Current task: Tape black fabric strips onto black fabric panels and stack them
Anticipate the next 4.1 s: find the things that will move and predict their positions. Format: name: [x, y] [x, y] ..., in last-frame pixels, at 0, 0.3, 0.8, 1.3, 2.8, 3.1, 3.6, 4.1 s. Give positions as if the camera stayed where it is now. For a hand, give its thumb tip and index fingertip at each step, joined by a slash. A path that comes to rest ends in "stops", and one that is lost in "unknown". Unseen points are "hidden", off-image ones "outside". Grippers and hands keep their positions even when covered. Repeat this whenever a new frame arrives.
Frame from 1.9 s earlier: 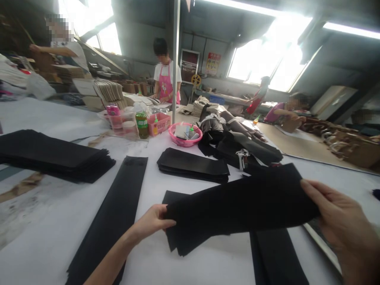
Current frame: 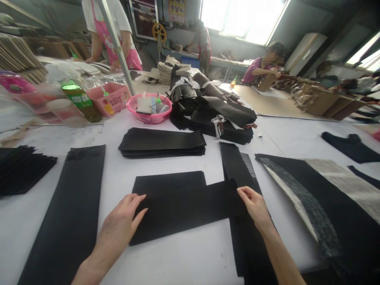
black fabric panel: [190, 211] [188, 208] [186, 211] [196, 215] [196, 213] [174, 160] [164, 138] [163, 139]
left hand: [146, 207]/[146, 197] [187, 194]/[192, 187] [216, 189]/[214, 196] [198, 195]/[194, 200] [146, 212]/[144, 216] [124, 164]/[126, 167] [129, 140]/[126, 137] [64, 214]/[67, 202]
right hand: [239, 189]/[237, 194] [239, 194]/[237, 194] [239, 196]/[235, 192] [252, 184]/[249, 186] [248, 197]/[247, 198] [226, 155]/[224, 160] [201, 133]/[204, 135] unknown

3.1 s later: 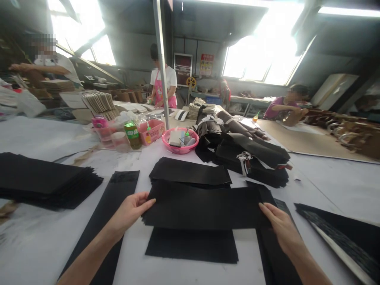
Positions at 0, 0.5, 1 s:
black fabric panel: [207, 207] [192, 174] [191, 175]
black fabric strip with glued end: [107, 222] [107, 222] [95, 251]
left hand: [158, 200]/[158, 202] [160, 171]/[158, 167] [96, 242]/[101, 228]
right hand: [260, 206]/[257, 210] [226, 170]/[229, 172] unknown

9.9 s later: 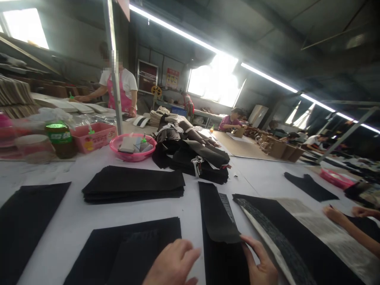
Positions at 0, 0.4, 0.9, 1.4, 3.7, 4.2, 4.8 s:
black fabric strip: [224, 241] [226, 263] [231, 267] [230, 265] outside outside outside
right hand: [245, 245]/[243, 239] [245, 249]/[245, 243] [221, 240]/[221, 230] [218, 242]/[215, 232] [194, 255]/[192, 244] outside/[142, 272] [152, 246]/[156, 261]

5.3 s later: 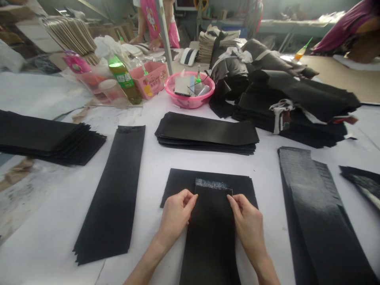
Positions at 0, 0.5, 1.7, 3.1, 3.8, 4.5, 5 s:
black fabric strip: [211, 244] [211, 240] [211, 239] [211, 241] [210, 244] [211, 257] [211, 259]

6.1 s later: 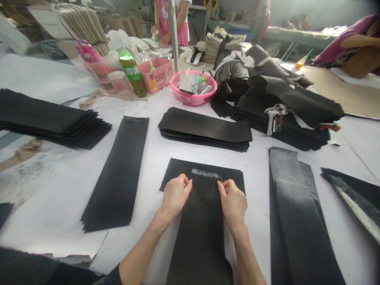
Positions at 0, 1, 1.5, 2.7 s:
left hand: [190, 180]/[187, 187] [190, 180]/[187, 185] [188, 180]/[187, 183] [195, 185]/[202, 177]
right hand: [220, 182]/[223, 190] [220, 182]/[223, 189] [219, 182]/[223, 189] [211, 176]/[210, 172]

